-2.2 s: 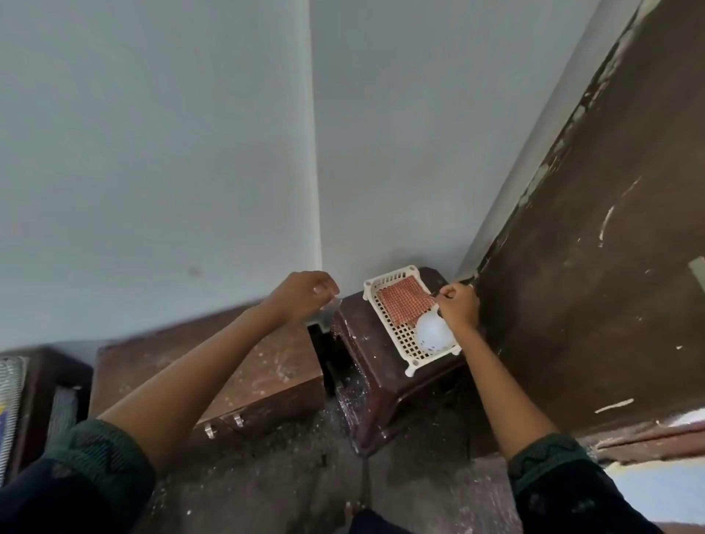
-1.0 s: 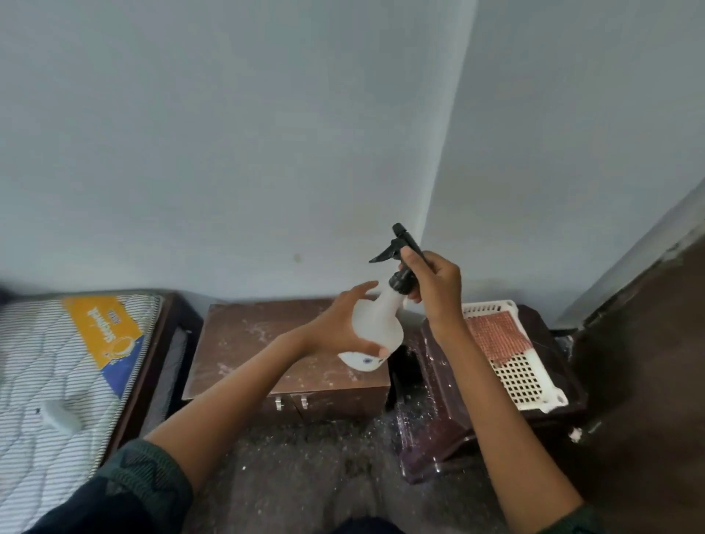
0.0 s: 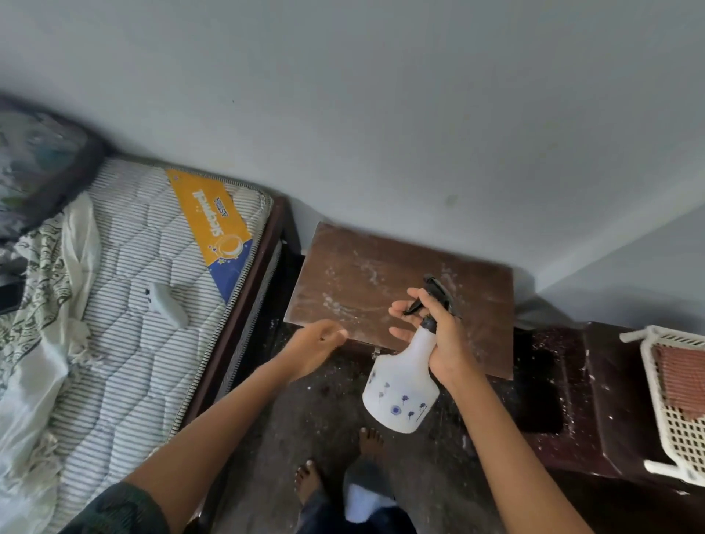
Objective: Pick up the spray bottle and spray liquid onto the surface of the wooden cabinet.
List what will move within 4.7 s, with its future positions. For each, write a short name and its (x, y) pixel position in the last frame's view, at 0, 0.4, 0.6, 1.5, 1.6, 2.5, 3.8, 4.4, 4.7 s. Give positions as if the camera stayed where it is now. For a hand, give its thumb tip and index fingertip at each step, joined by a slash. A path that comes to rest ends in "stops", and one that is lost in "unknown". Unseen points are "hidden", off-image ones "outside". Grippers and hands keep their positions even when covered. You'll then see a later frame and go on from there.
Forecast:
white spray bottle with black trigger: (409, 368) (378, 364) (371, 361) (376, 369) (377, 368) (408, 320) (502, 368) (495, 406) (499, 418)
left hand: (346, 331)/(345, 335) (289, 320)/(292, 314) (287, 320)/(287, 298) (309, 333)/(307, 306) (310, 336)/(308, 310) (304, 333)/(305, 316) (309, 329)/(303, 317) (308, 334)/(302, 317) (308, 335)/(302, 316)
right hand: (413, 294)/(403, 294) (370, 310)/(365, 313) (364, 309)/(359, 312) (357, 320)/(353, 327) (355, 323)/(352, 327) (397, 275)/(394, 278) (515, 318)/(508, 327) (476, 354)/(476, 360) (500, 365)/(499, 371)

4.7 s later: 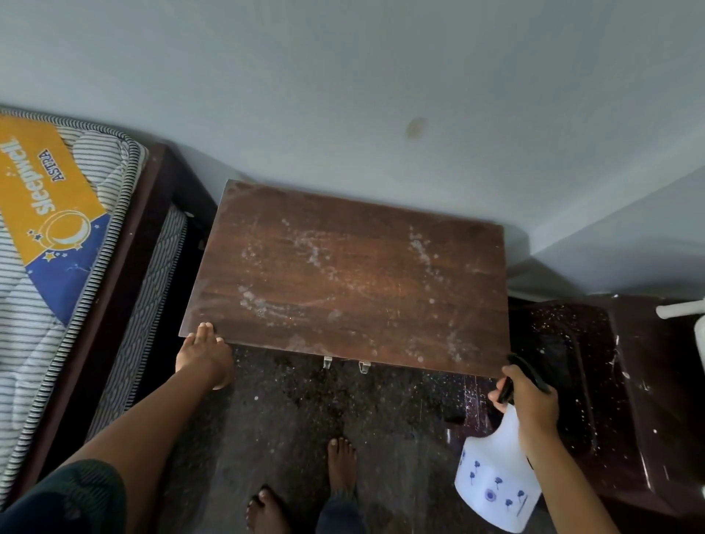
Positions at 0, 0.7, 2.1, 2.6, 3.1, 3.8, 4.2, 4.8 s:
white spray bottle with black trigger: (503, 454) (395, 440) (316, 347) (428, 387) (469, 422) (391, 430) (350, 422) (277, 455)
left hand: (218, 355)/(211, 326) (216, 359)/(214, 326) (194, 365)/(211, 336) (254, 370)/(273, 326) (273, 357)/(288, 332) (288, 343)/(280, 334) (281, 341)/(284, 326) (180, 362)/(195, 329)
right hand: (499, 372)/(499, 384) (359, 357)/(360, 381) (297, 260)/(290, 285) (436, 300)/(427, 318) (481, 336)/(470, 349) (383, 352)/(376, 371) (339, 362)/(336, 369) (274, 403)/(266, 421)

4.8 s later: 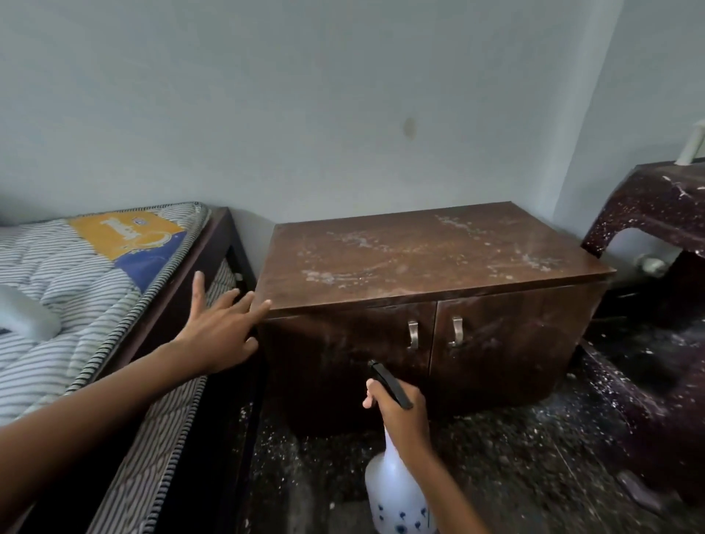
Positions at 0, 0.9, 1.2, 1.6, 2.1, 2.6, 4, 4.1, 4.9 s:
white spray bottle with black trigger: (397, 465) (420, 519) outside outside (481, 499) (567, 435) (644, 485) (656, 506) (623, 498)
left hand: (254, 329)/(269, 287) (257, 409)/(271, 354) (257, 434)/(275, 385) (283, 442)/(309, 390) (411, 445)/(424, 407) (514, 388)/(503, 369) (608, 459)/(635, 494) (624, 480)/(634, 503) (557, 468)/(564, 486)
right hand: (369, 381)/(365, 405) (417, 429)/(407, 446) (390, 444)/(384, 464) (420, 444)/(414, 465) (476, 409)/(468, 424) (526, 351)/(521, 367) (612, 390)/(604, 404) (614, 409)/(605, 419) (559, 410)/(556, 424)

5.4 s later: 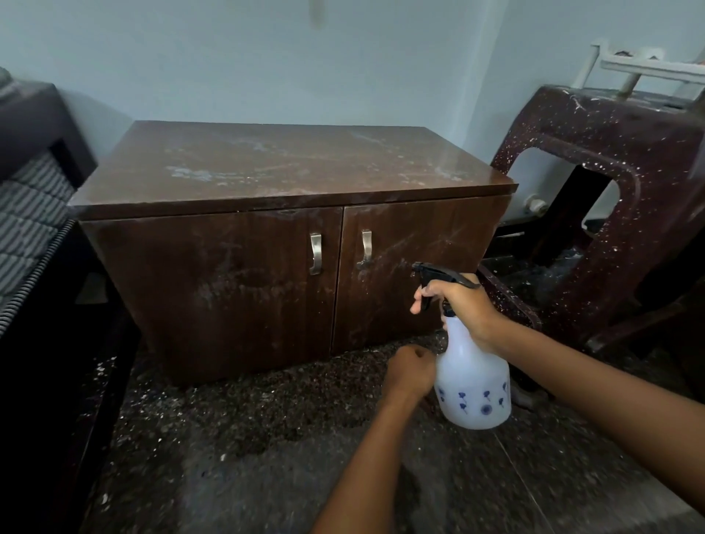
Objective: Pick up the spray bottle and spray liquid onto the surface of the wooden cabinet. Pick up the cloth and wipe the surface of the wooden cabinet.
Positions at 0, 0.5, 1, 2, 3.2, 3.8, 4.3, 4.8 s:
white spray bottle with black trigger: (467, 359) (438, 330) (413, 309) (316, 302) (517, 284) (647, 120) outside outside
left hand: (427, 354)/(429, 376) (395, 342)/(403, 358) (362, 318)/(374, 324) (260, 308)/(275, 302) (504, 254)/(505, 234) outside outside outside
right hand: (425, 289)/(416, 301) (380, 263)/(381, 285) (358, 239)/(358, 261) (228, 241)/(232, 266) (532, 197)/(517, 189) outside outside outside

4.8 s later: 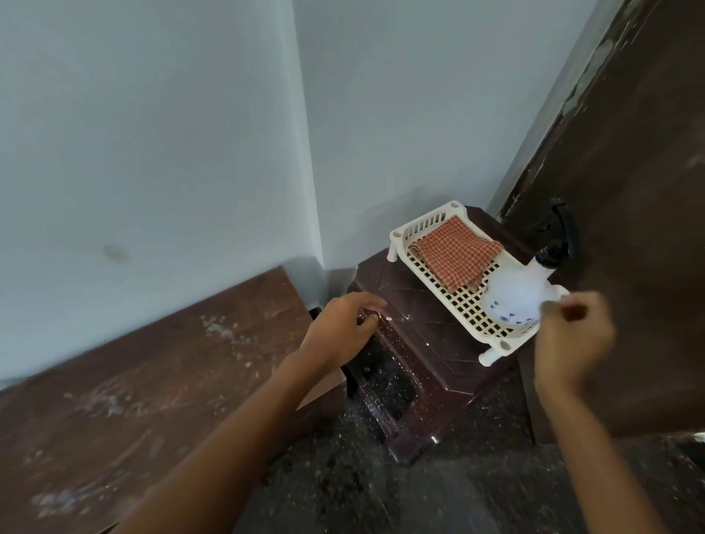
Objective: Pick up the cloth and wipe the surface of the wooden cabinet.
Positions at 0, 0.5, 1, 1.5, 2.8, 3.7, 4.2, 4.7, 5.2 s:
red checkered cloth: (455, 252) (459, 245) (301, 287) (191, 398) (285, 345) (260, 367) (260, 318) (274, 291) (276, 285)
left hand: (374, 311)/(388, 299) (341, 309)/(358, 303) (238, 266)/(247, 248) (150, 390)/(152, 390) (205, 428)/(170, 399) (208, 454)/(168, 400) stops
right hand: (544, 303)/(549, 295) (435, 247)/(440, 249) (339, 252)/(320, 245) (239, 349)/(220, 364) (251, 344)/(267, 322) (238, 399)/(236, 371) (229, 335)/(242, 313) (248, 299)/(254, 277) (258, 292)/(259, 272)

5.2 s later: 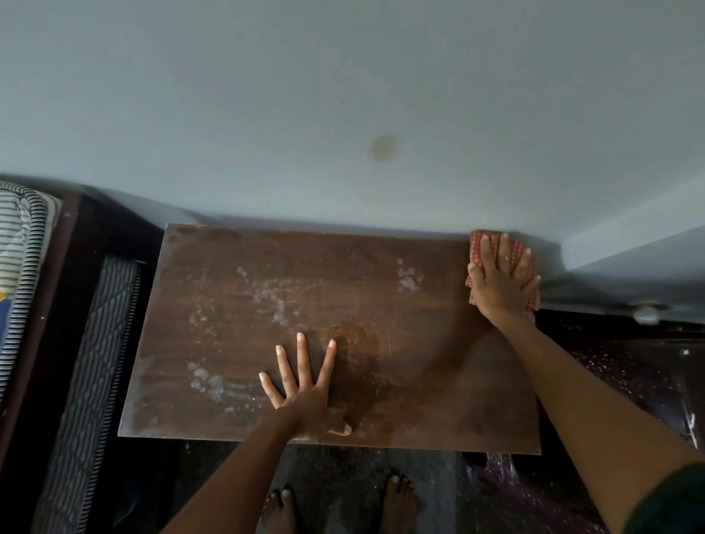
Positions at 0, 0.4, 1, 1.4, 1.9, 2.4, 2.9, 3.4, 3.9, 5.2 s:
red checkered cloth: (502, 272) (487, 303) (450, 299) (419, 270) (425, 268) (465, 319) (446, 392) (385, 402) (347, 390) (311, 375)
left hand: (354, 434)/(334, 343) (353, 433)/(332, 342) (353, 433)/(333, 342) (353, 434)/(333, 342) (352, 434)/(333, 342) (352, 434)/(333, 343) (356, 432)/(332, 341) (285, 393)/(275, 350) (141, 410)/(120, 389) (142, 412)/(127, 375)
right hand: (472, 265)/(485, 237) (451, 315)/(452, 288) (421, 326)/(412, 289) (376, 287)/(375, 252) (382, 273)/(387, 238) (425, 328)/(428, 295) (416, 416)/(408, 376) (346, 433)/(340, 390) (314, 411)/(307, 372) (283, 393)/(268, 353)

